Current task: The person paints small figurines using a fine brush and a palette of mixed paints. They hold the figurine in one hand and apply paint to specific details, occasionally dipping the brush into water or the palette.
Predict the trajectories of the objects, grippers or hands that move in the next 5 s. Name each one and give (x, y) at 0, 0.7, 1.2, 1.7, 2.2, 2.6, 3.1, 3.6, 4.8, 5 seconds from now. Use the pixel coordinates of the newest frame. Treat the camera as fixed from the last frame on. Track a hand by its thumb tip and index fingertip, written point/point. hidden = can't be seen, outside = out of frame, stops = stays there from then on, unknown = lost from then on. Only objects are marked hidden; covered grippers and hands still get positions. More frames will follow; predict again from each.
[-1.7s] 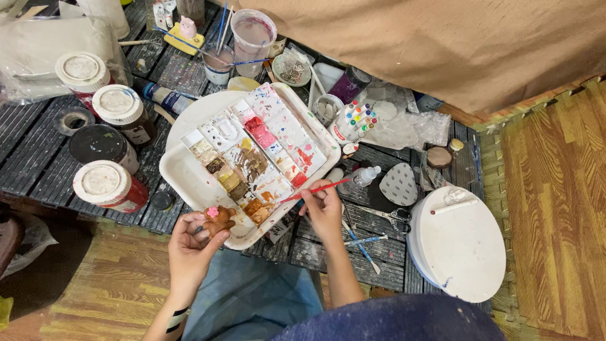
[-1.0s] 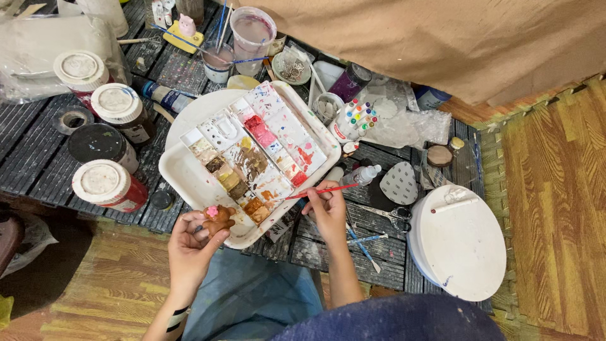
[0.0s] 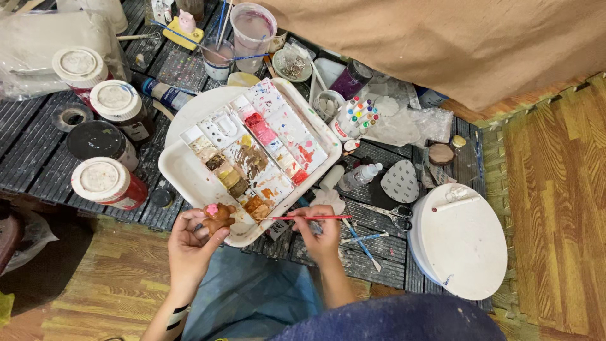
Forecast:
red fine paintbrush: (309, 218) (315, 202) (317, 205) (318, 196) (311, 195) (309, 193) (307, 190) (310, 189) (318, 195) (318, 195)
right hand: (298, 217)/(310, 215) (309, 203)/(318, 199) (311, 202)/(318, 204) (313, 197)/(319, 195) (308, 198)/(315, 191) (307, 197)/(313, 188) (303, 194)/(311, 189) (306, 195)/(313, 189) (313, 198)/(319, 193) (317, 196)/(320, 192)

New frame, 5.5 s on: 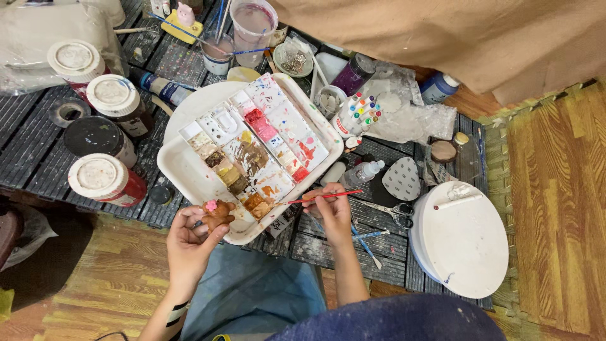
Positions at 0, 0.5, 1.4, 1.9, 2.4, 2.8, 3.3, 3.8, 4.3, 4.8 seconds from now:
red fine paintbrush: (322, 197) (312, 187) (291, 172) (315, 180) (318, 188) (325, 187) (316, 192) (320, 188) (320, 183) (318, 188)
right hand: (319, 197)/(324, 190) (302, 190)/(306, 183) (278, 184)/(280, 178) (307, 182)/(307, 178) (312, 188)/(312, 183) (319, 189)/(318, 184) (313, 192)/(312, 187) stops

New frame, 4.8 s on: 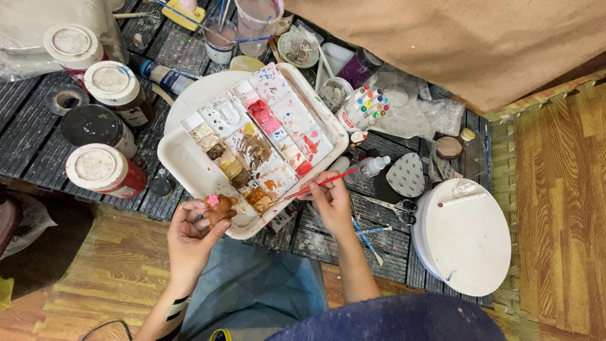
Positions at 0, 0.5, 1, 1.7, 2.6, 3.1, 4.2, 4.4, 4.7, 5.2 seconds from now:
red fine paintbrush: (319, 185) (325, 184) (316, 189) (369, 206) (353, 255) (362, 251) (460, 171) (445, 158) (436, 148) (435, 136)
brown figurine with pink flower: (219, 208) (219, 209) (219, 208) (221, 212) (246, 216) (299, 229) (424, 165) (406, 154) (403, 147) (401, 138)
left hand: (225, 224)/(206, 206) (224, 224)/(205, 206) (225, 224)/(206, 206) (228, 226)/(203, 207) (246, 231)/(225, 209) (292, 244)/(285, 218) (328, 230)/(330, 209) (304, 230)/(304, 211) (286, 225)/(285, 212) (281, 225)/(279, 211)
right hand: (314, 185)/(317, 183) (321, 184)/(325, 180) (315, 189)/(318, 184) (380, 204)/(378, 203) (351, 238)/(334, 237) (334, 231)/(349, 235) (442, 149)/(460, 155) (426, 143)/(444, 147) (417, 132)/(436, 136) (417, 121)/(436, 125)

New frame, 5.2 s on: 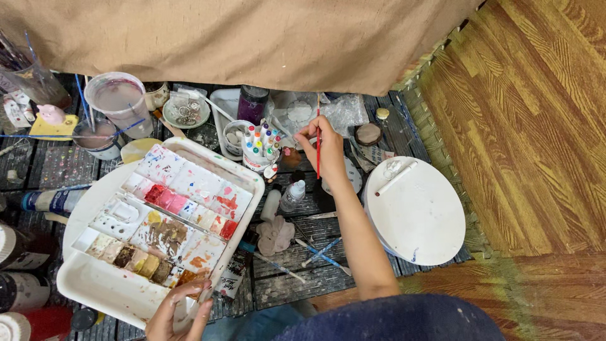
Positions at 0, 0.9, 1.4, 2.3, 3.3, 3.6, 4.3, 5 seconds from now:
red fine paintbrush: (318, 142) (305, 138) (289, 148) (296, 151) (283, 159) (307, 164) (346, 232) (318, 265)
brown figurine with pink flower: (291, 157) (279, 156) (277, 157) (279, 158) hidden hidden (279, 155) (279, 155)
figurine with white and red hat: (271, 172) (271, 172) (271, 172) (271, 172) (271, 172) (276, 168) (292, 249) (264, 253)
left hand: (209, 298)/(199, 287) (206, 298)/(197, 288) (207, 300)/(192, 285) (205, 302)/(190, 287) (206, 306)/(190, 289) (217, 301)/(202, 279) (292, 283)/(296, 253) (257, 279)/(266, 256)
right hand: (297, 136)/(313, 133) (281, 133)/(299, 131) (272, 142)/(284, 140) (280, 141)/(292, 145) (265, 162)/(279, 152) (278, 162)/(299, 157) (308, 224)/(333, 224) (292, 250)/(308, 254)

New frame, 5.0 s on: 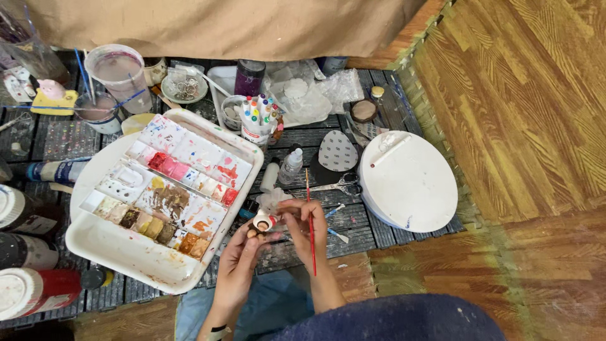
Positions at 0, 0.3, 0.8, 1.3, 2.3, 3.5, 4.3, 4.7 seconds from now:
red fine paintbrush: (312, 227) (305, 233) (300, 241) (287, 233) (249, 230) (252, 229) (240, 217) (236, 212)
figurine with white and red hat: (262, 224) (258, 225) (257, 236) (115, 265) (132, 262) (146, 263) stops
left hand: (253, 239)/(262, 220) (253, 241)/(257, 223) (255, 254)/(250, 227) (126, 280)/(113, 259) (141, 271)/(111, 263) (157, 270)/(120, 264) stops
right hand: (287, 214)/(302, 217) (280, 223)/(295, 227) (273, 233)/(289, 235) (284, 223)/(273, 220) (218, 235)/(219, 234) (213, 235)/(211, 235) (218, 231)/(218, 226) (220, 230)/(220, 225)

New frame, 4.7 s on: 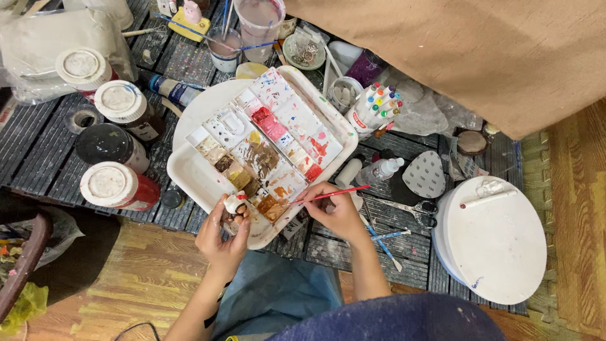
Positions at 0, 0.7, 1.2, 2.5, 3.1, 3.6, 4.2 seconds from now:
red fine paintbrush: (328, 195) (327, 221) (331, 214) (327, 206) (303, 247) (315, 236) (312, 233)
right hand: (306, 205)/(309, 201) (303, 219)/(305, 215) (305, 211)/(308, 207) (307, 209)/(305, 205) (275, 231)/(278, 229) (271, 223)/(275, 225) (269, 222)/(273, 223)

